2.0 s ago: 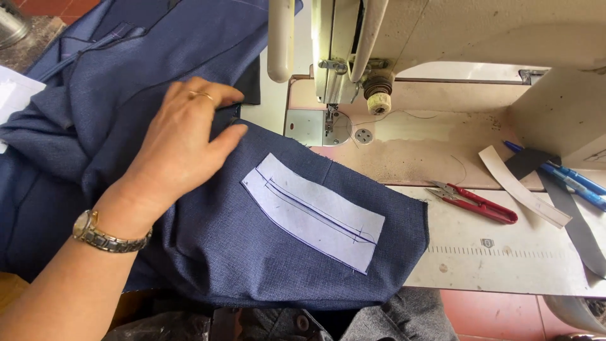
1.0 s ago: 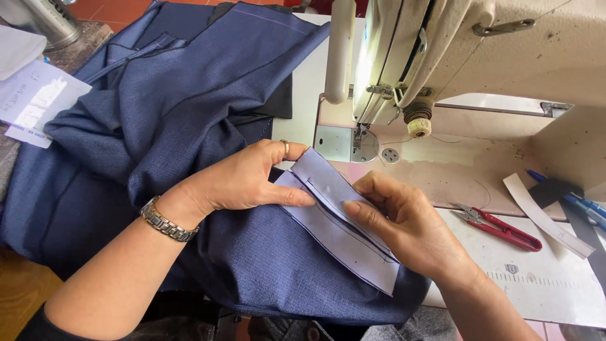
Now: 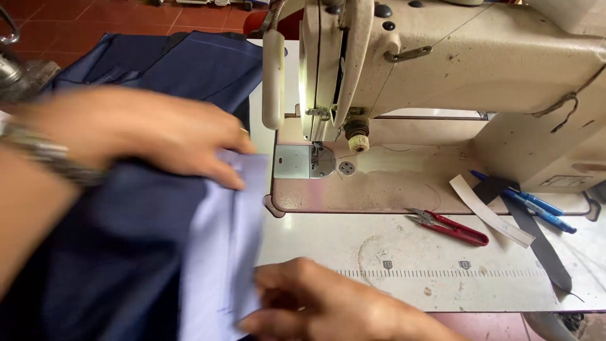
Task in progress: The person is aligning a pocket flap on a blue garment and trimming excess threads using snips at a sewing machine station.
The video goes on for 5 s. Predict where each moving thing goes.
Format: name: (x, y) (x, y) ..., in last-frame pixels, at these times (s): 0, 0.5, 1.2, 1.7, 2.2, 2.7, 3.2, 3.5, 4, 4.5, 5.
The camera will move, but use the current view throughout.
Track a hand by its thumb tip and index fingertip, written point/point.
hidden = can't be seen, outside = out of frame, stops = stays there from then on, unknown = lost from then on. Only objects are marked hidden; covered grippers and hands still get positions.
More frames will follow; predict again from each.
navy blue garment with pocket flap: (133, 194) (168, 181) (180, 173) (183, 171) (184, 168) (186, 166) (188, 164) (188, 160) (195, 145) stops
left hand: (258, 189)/(260, 173) (314, 196)/(311, 154) (305, 215)/(311, 184) (303, 210)/(311, 182) (301, 207)/(310, 180) (300, 206)/(308, 176) (300, 206)/(310, 174) (302, 200)/(312, 170) (304, 189)/(315, 159) stops

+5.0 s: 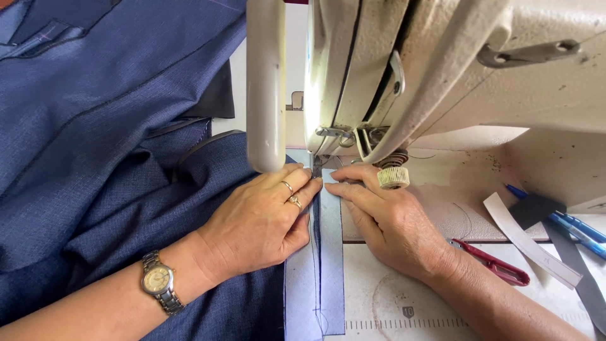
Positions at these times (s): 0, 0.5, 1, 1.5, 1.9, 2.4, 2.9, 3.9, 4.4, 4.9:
navy blue garment with pocket flap: (156, 169) (156, 171) (156, 166) (150, 178) (147, 173) (145, 180) (142, 195) (155, 168) (156, 162) (153, 169)
left hand: (308, 216)/(322, 179) (310, 215)/(324, 183) (310, 208)/(323, 180) (307, 230)/(321, 193) (303, 226)/(321, 190) (315, 232)/(320, 188) (314, 282)/(324, 244) (317, 232)/(325, 192) (309, 217)/(320, 184) (303, 224)/(317, 205)
right hand: (354, 203)/(328, 189) (344, 217)/(321, 210) (344, 209)/(322, 203) (349, 214)/(322, 208) (347, 211)/(323, 206) (350, 206)/(322, 196) (361, 221)/(321, 210) (357, 215)/(326, 211) (356, 208)/(325, 198) (355, 203)/(327, 195)

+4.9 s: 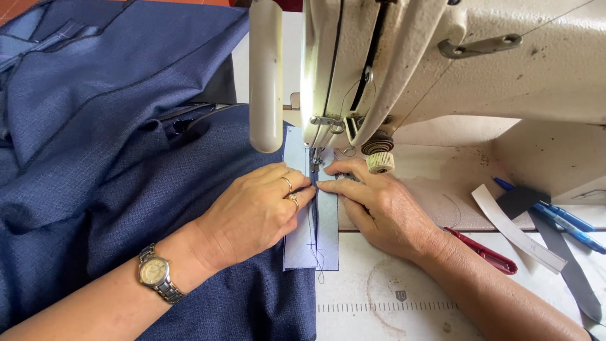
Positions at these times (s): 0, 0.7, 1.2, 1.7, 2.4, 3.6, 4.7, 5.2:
navy blue garment with pocket flap: (161, 161) (167, 154) (166, 146) (162, 159) (136, 176) (145, 165) (164, 150) (163, 149)
left hand: (300, 214)/(312, 196) (297, 205)/(314, 193) (295, 186)/(311, 179) (333, 292)/(316, 225) (291, 223)/(305, 193) (318, 250)/(315, 208) (307, 230)/(316, 192) (307, 217)/(315, 181)
right hand: (347, 193)/(321, 186) (341, 198)/(320, 192) (346, 193)/(321, 174) (343, 198)/(316, 183) (342, 202)/(318, 197) (345, 203)/(323, 201) (349, 193)/(320, 184) (348, 189)/(322, 177)

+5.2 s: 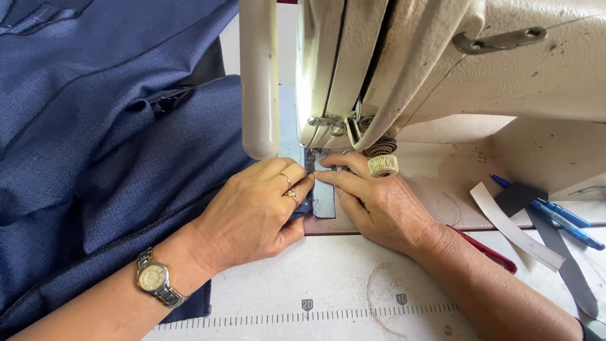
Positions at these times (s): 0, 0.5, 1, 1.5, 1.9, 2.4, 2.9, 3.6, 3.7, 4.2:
left hand: (304, 220)/(311, 182) (294, 216)/(307, 199) (293, 204)/(307, 187) (301, 206)/(310, 196) (301, 198)/(310, 188) (296, 198)/(307, 188) (293, 198)/(304, 189) (289, 202)/(304, 184) (283, 211)/(303, 184) (296, 176)/(300, 176)
right hand: (346, 189)/(318, 177) (345, 191)/(316, 185) (346, 189)/(316, 178) (340, 187)/(313, 185) (343, 188)/(314, 180) (347, 186)/(321, 186) (341, 191)/(315, 194) (342, 191)/(315, 190) (344, 191)/(314, 188) (342, 186)/(311, 177)

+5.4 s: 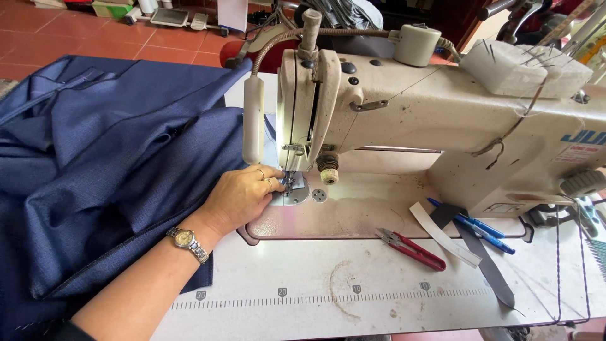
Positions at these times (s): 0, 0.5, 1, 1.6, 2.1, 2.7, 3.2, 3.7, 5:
navy blue garment with pocket flap: (128, 170) (111, 176) (114, 174) (99, 223) (94, 222) (103, 241) (121, 233) hidden (102, 200)
red thread snips: (412, 250) (412, 250) (412, 250) (391, 238) (299, 251) (352, 217) (383, 203) stops
left hand: (275, 193)/(275, 193) (273, 195)/(278, 187) (259, 197)/(278, 178) (278, 259)/(259, 263) (272, 267)/(272, 266) outside outside/(280, 306) unknown

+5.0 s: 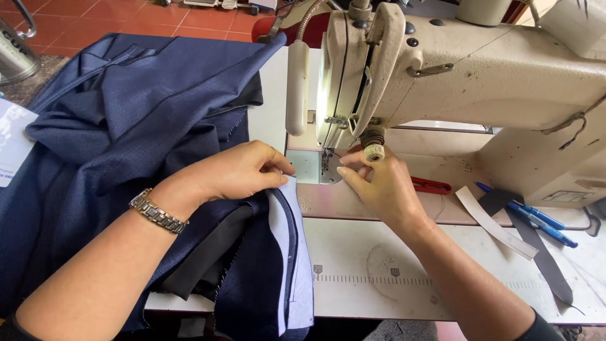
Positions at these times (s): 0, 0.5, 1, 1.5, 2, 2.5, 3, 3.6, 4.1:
navy blue garment with pocket flap: (151, 166) (154, 147) (145, 158) (164, 143) (172, 166) (182, 169) (185, 171) (189, 169) (191, 169)
left hand: (286, 179)/(294, 176) (296, 210)/(278, 201) (269, 193)/(285, 184) (279, 207)/(287, 191) (320, 200)/(321, 167) (314, 239)/(319, 203) (316, 232)/(321, 192) (316, 224)/(321, 192) (316, 225)/(321, 189)
right hand: (342, 174)/(341, 164) (317, 214)/(319, 228) (308, 228)/(317, 214) (282, 272)/(298, 283) (346, 168)/(342, 165) (373, 149)/(380, 146) (339, 196)/(332, 193) (342, 191)/(325, 185) (343, 185)/(327, 178)

